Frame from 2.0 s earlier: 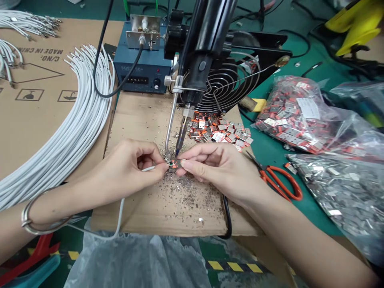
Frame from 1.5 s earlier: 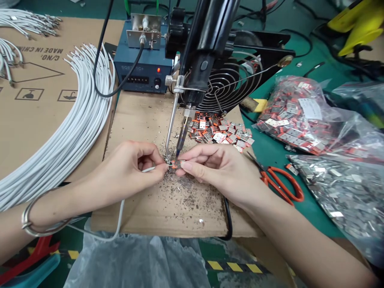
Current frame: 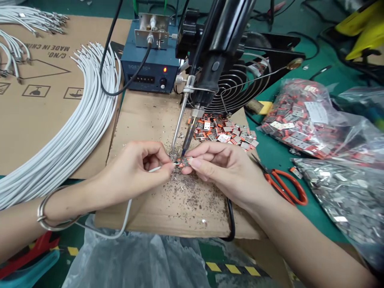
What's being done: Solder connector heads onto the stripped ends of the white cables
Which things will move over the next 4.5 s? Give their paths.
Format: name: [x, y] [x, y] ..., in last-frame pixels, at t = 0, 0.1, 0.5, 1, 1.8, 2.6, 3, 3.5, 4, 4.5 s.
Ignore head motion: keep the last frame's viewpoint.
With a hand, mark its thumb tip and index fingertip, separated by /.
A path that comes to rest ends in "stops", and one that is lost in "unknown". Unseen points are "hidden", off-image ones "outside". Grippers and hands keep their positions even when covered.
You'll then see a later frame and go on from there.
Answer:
right hand: [187, 161]/[188, 159] [186, 162]/[188, 159] [184, 162]/[187, 159] [183, 169]/[187, 162] [183, 174]/[188, 165] [182, 173]/[188, 166] [182, 172]/[188, 166] [183, 172]/[189, 167] [184, 167]/[187, 163] [186, 166]/[187, 164]

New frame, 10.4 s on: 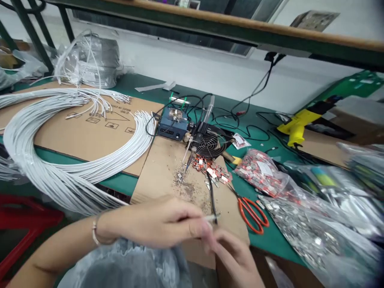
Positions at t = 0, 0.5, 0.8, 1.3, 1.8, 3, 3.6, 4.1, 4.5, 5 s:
white cable: [123, 202] [116, 220] [119, 218] [117, 218] [113, 219] [118, 215] [115, 211] [112, 216] [114, 214] [116, 214]
left hand: [201, 219]/[205, 242] [175, 231]/[165, 253] [175, 231]/[167, 237] [169, 227]/[170, 234] [167, 223]/[169, 227] [167, 226]/[163, 230] [168, 227]/[162, 232] [166, 225]/[161, 233] [165, 224]/[166, 229] [167, 220]/[167, 226]

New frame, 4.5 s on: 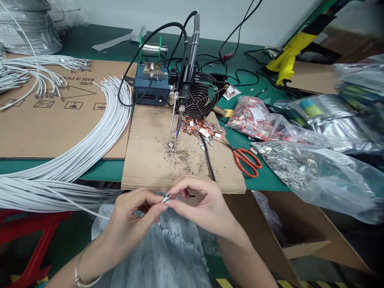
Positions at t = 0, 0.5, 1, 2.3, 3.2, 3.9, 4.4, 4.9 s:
white cable: [100, 215] [102, 214] [105, 214] [112, 212] [141, 197] [140, 176] [144, 170] [147, 165]
orange and silver USB connector: hidden hidden hidden hidden [206, 130] [188, 138] [180, 141] [180, 140]
left hand: [164, 203]/[165, 208] [166, 198]/[166, 204] [168, 203]/[167, 209] [175, 201]/[168, 205] [166, 168]/[161, 171] [172, 147]/[169, 148] [174, 148]/[175, 149] [176, 145]/[174, 146]
right hand: [164, 200]/[167, 200] [168, 192]/[173, 203] [180, 179]/[188, 190] [171, 194]/[176, 206] [209, 136]/[206, 135] [189, 135]/[187, 138] [179, 141]/[179, 141] [179, 141]/[180, 141]

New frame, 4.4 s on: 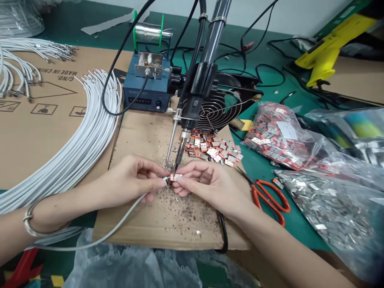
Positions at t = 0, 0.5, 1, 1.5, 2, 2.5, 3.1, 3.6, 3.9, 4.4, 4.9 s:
white cable: [121, 222] [124, 218] [126, 217] [127, 216] [126, 216] [125, 217] [124, 217] [117, 222] [109, 220] [106, 219] [105, 221]
left hand: [168, 185]/[170, 182] [170, 182]/[168, 182] [172, 180]/[168, 180] [173, 181]/[169, 181] [173, 182]/[168, 182] [173, 181]/[169, 180] [170, 181]/[168, 179] [169, 179]/[165, 183] stops

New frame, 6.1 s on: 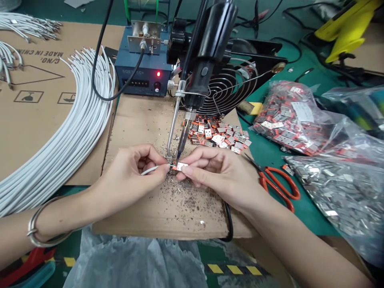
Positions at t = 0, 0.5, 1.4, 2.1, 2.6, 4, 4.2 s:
white cable: [148, 170] [148, 172] [97, 222] stops

